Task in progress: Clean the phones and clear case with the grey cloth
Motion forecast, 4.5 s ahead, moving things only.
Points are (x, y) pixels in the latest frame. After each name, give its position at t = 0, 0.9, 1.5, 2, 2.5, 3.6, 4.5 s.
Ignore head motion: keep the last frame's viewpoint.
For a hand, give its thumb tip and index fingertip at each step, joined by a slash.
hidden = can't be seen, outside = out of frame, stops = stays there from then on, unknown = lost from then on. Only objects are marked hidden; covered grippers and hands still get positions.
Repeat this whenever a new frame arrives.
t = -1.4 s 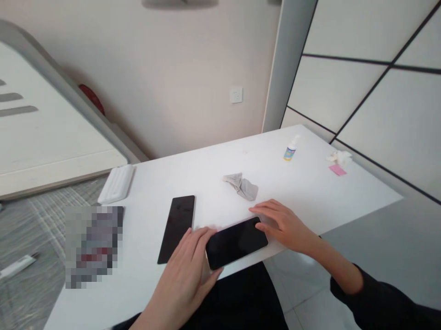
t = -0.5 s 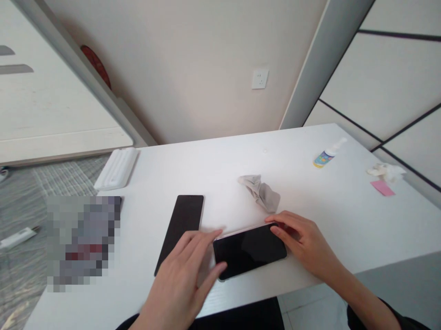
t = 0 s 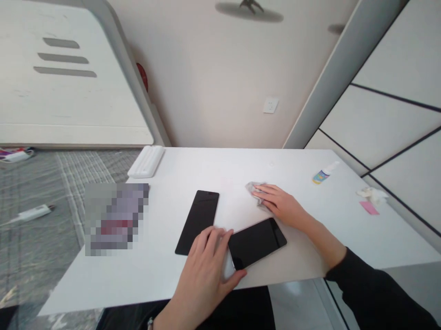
phone in clear case: (257, 243) (255, 230) (251, 237) (215, 222) (218, 223) stops
black phone: (198, 221) (198, 221) (202, 222) (192, 214) (189, 216) stops
grey cloth: (258, 192) (241, 241) (278, 229) (232, 196) (261, 199) (267, 218) (263, 223)
left hand: (238, 268)/(234, 233) (241, 274)/(228, 237) (213, 242)/(185, 211) (187, 228)/(175, 204) (213, 248)/(214, 223) (256, 209)/(249, 215) (245, 233)/(249, 205)
right hand: (266, 196)/(255, 190) (250, 301)/(240, 242) (272, 242)/(264, 228) (237, 208)/(226, 199) (271, 201)/(257, 190) (281, 209)/(271, 202) (270, 229)/(267, 197)

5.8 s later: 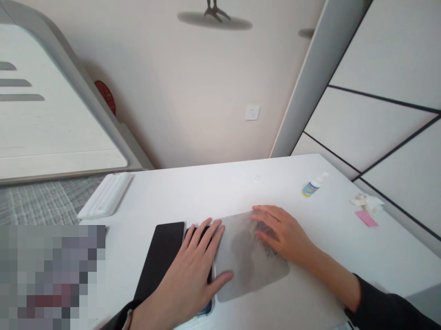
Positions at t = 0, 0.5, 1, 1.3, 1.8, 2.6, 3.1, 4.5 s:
small spray bottle: (314, 185) (317, 183) (295, 220) (273, 241) (276, 247) (277, 253) (280, 254) (315, 188)
left hand: (231, 272)/(227, 229) (231, 262)/(223, 224) (224, 252)/(216, 218) (224, 252)/(216, 219) (223, 251)/(217, 220) (223, 251)/(217, 221) (222, 250)/(218, 221) (228, 259)/(225, 227)
right hand: (259, 228)/(251, 217) (319, 179)/(326, 170) (293, 208)/(283, 187) (267, 243)/(255, 232) (270, 246)/(256, 240) (301, 237)/(285, 239) (271, 239)/(288, 259) (309, 178)/(306, 177)

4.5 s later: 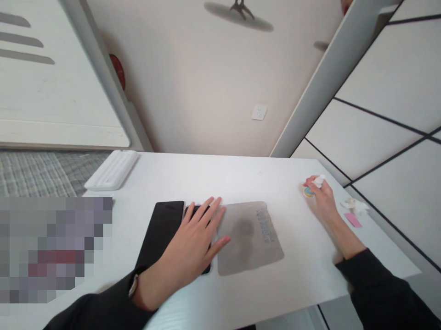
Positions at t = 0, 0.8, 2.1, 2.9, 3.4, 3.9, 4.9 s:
black phone: (160, 235) (161, 245) (215, 258) (249, 263) (246, 264) (248, 259) hidden
grey cloth: (248, 237) (248, 237) (263, 231) (248, 267) (247, 262) (264, 237) hidden
left hand: (231, 240)/(228, 212) (178, 272)/(159, 235) (190, 296)/(200, 237) (227, 298)/(226, 245) stops

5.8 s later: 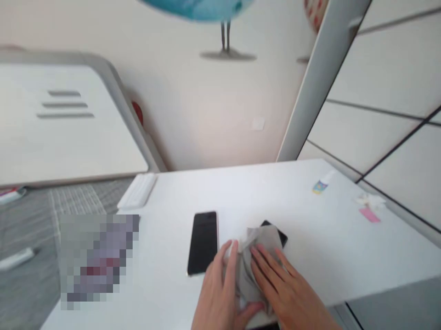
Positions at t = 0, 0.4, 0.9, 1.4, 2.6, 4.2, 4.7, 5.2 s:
grey cloth: (256, 269) (256, 276) (248, 277) (256, 254) (272, 259) (247, 254) (252, 268) (258, 284)
left hand: (247, 303)/(235, 253) (252, 309)/(237, 250) (240, 314)/(234, 249) (251, 304)/(237, 249) (252, 298)/(244, 247) unknown
right hand: (258, 317)/(255, 263) outside/(251, 260) outside/(241, 266) (253, 310)/(247, 249) outside/(268, 259) (258, 280)/(245, 264) unknown

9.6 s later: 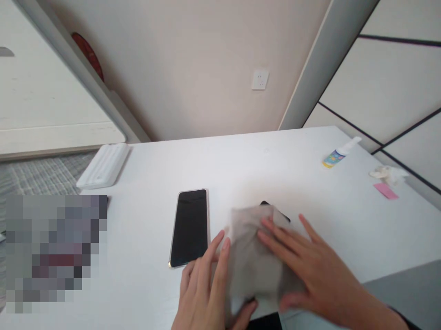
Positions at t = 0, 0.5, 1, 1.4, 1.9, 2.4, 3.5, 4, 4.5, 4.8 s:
black phone: (256, 248) (257, 242) (256, 247) (256, 247) (258, 241) (257, 250) (255, 247) (252, 259) (254, 257) (254, 261)
grey cloth: (260, 259) (246, 278) (252, 265) (252, 265) (245, 272) (256, 262) (257, 273) (258, 253) (265, 224) (263, 230)
right hand: (264, 308)/(255, 245) (252, 298)/(240, 248) (252, 302)/(245, 241) (253, 299)/(244, 240) (255, 302)/(240, 257) (259, 316)/(246, 241) (270, 322)/(256, 256) (254, 293)/(245, 242) (259, 297)/(255, 233) (257, 296)/(250, 236)

